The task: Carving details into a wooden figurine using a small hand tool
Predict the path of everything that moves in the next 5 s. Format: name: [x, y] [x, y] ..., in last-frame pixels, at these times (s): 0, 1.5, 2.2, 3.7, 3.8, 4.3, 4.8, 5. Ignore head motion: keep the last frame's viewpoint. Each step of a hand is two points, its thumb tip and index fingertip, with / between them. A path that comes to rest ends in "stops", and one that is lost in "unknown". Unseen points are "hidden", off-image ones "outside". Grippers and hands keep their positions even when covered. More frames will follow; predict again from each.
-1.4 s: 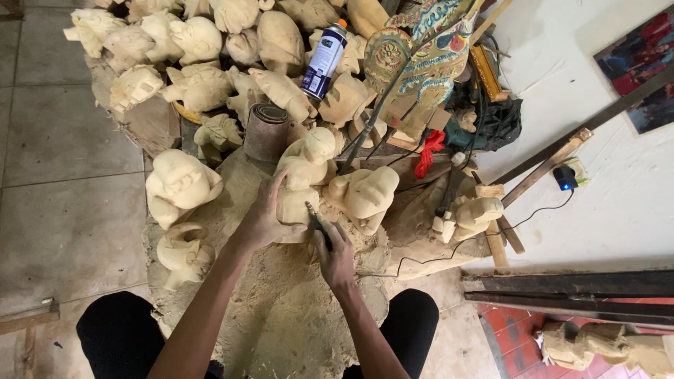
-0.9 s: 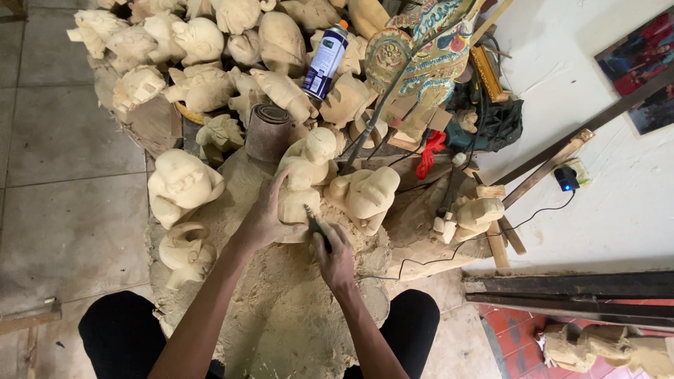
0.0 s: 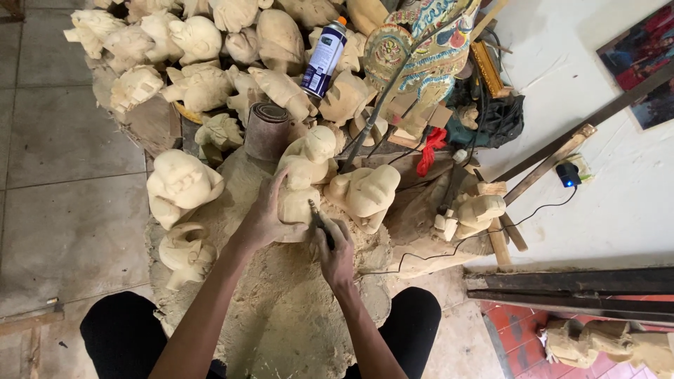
left hand: [306, 228]/[288, 164] [306, 230]/[290, 165] [308, 238]/[281, 176] [305, 248]/[282, 179] [305, 247]/[282, 179] [300, 251]/[287, 185] [292, 247]/[298, 184] [292, 243]/[299, 187]

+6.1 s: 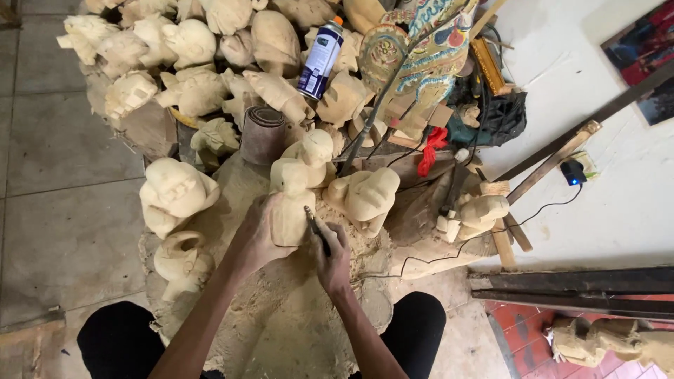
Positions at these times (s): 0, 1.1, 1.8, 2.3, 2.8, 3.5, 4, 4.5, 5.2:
small corded rotary carving tool: [318, 231] [317, 231] [330, 218] [326, 217] [325, 218] [319, 229] stops
right hand: [312, 237]/[313, 219] [313, 236]/[315, 218] [321, 225]/[319, 208] [320, 227]/[315, 212] [319, 230]/[316, 218] [317, 234]/[314, 227] stops

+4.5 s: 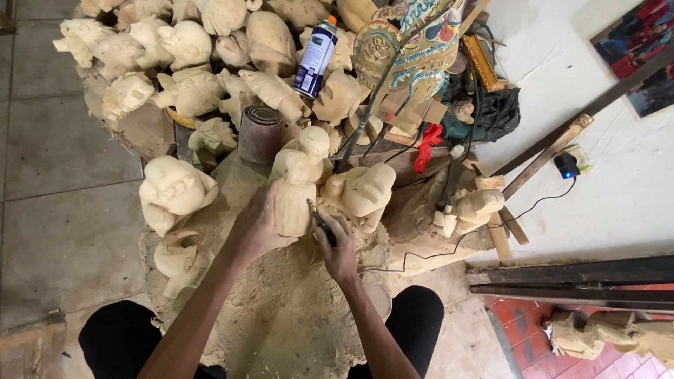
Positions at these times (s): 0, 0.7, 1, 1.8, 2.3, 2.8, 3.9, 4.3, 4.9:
small corded rotary carving tool: [321, 223] [320, 223] [313, 227] [318, 230] [318, 224] [316, 215] [311, 208] [314, 210] [313, 233]
left hand: [298, 243]/[283, 175] [287, 245]/[282, 179] [283, 245]/[275, 176] [287, 252]/[283, 179] stops
right hand: [316, 229]/[317, 211] [315, 230]/[316, 215] [312, 233]/[310, 217] [315, 232]/[312, 219] [318, 228]/[314, 219] [317, 222]/[313, 210] [311, 216]/[304, 204] [313, 215]/[307, 203] [312, 238]/[305, 227]

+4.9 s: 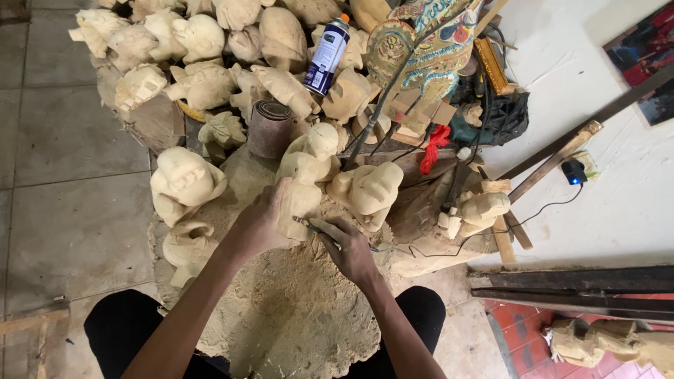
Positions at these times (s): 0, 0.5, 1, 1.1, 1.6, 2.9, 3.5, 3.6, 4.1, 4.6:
left hand: [295, 247]/[290, 177] [287, 239]/[292, 173] [280, 243]/[290, 176] [281, 242]/[291, 175] [278, 243]/[288, 177] [274, 243]/[285, 174] [265, 243]/[276, 176] [273, 245]/[280, 175] [283, 250]/[278, 176] [277, 245]/[278, 174]
right hand: [318, 236]/[311, 224] [317, 241]/[310, 231] [323, 240]/[318, 228] [323, 237]/[319, 224] [316, 249]/[311, 239] [315, 244]/[311, 234] [318, 240]/[313, 226] [323, 232]/[321, 222] [322, 235]/[317, 221] [315, 246]/[309, 235]

